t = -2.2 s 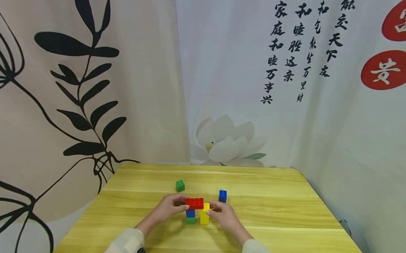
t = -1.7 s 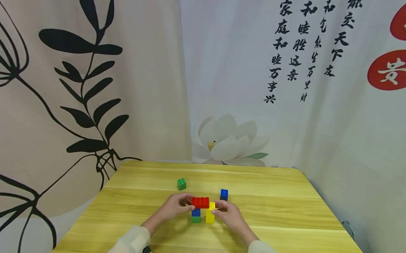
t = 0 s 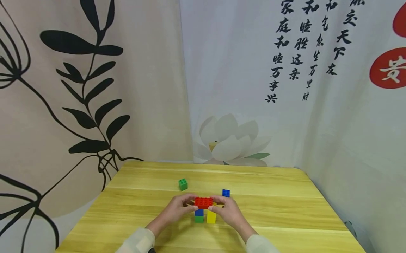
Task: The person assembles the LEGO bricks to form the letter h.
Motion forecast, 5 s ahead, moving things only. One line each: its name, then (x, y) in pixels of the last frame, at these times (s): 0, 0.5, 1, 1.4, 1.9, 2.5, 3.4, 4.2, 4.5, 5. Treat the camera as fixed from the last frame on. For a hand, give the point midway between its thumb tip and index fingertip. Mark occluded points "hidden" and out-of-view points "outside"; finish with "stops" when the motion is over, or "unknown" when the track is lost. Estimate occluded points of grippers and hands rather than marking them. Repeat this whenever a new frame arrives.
left hand: (195, 201) (195, 201) (196, 201) (195, 202) (195, 201) (196, 203) (186, 198) (172, 186) (171, 182) (172, 180)

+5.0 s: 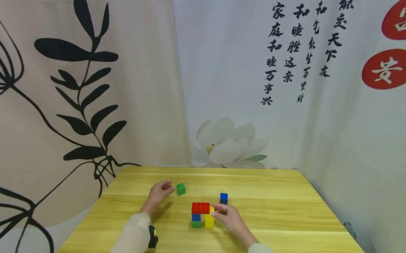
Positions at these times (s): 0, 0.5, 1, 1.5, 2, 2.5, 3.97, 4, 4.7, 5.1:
green LEGO brick: (181, 189) (182, 189) (181, 188) (178, 189) (179, 186) (185, 186) (195, 199) stops
left hand: (169, 185) (173, 185) (175, 186) (173, 187) (175, 184) (180, 183) (190, 197) (190, 197) (191, 199) (192, 200)

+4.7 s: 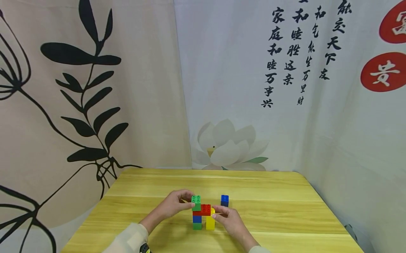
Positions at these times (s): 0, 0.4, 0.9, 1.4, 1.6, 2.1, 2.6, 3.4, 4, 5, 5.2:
right hand: (208, 210) (208, 210) (208, 211) (208, 211) (208, 210) (208, 210) (220, 201) (227, 197) (223, 198) (222, 195) (221, 193)

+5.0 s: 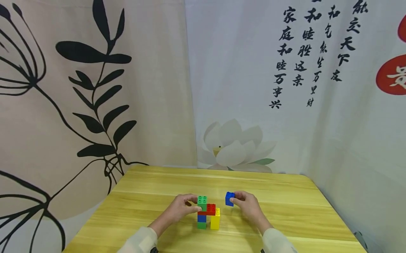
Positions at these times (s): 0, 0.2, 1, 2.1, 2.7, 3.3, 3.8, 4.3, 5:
blue LEGO brick: (230, 199) (228, 197) (218, 190) (203, 194) stops
right hand: (227, 196) (226, 194) (216, 187) (201, 190) (199, 191) (198, 193) (199, 193) (202, 197) (214, 205)

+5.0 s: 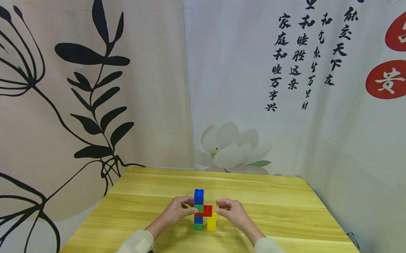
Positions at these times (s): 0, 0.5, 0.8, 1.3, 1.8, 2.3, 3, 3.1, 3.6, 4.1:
red LEGO brick: (206, 212) (206, 212) (206, 212) (208, 210) (210, 206) (209, 204) (209, 205) (209, 206) (209, 208) (209, 211)
green LEGO brick: (199, 209) (199, 209) (199, 208) (202, 204) (204, 199) (205, 197) (205, 197) (204, 198) (205, 201) (206, 204)
blue LEGO brick: (199, 197) (199, 197) (199, 196) (202, 192) (205, 187) (205, 185) (205, 187) (205, 188) (206, 192) (206, 197)
left hand: (195, 206) (195, 205) (195, 206) (196, 201) (198, 198) (198, 199) (198, 203) (198, 204) (199, 208) (198, 212)
right hand: (211, 206) (209, 213) (209, 214) (212, 211) (215, 209) (215, 211) (215, 213) (215, 214) (215, 217) (216, 218)

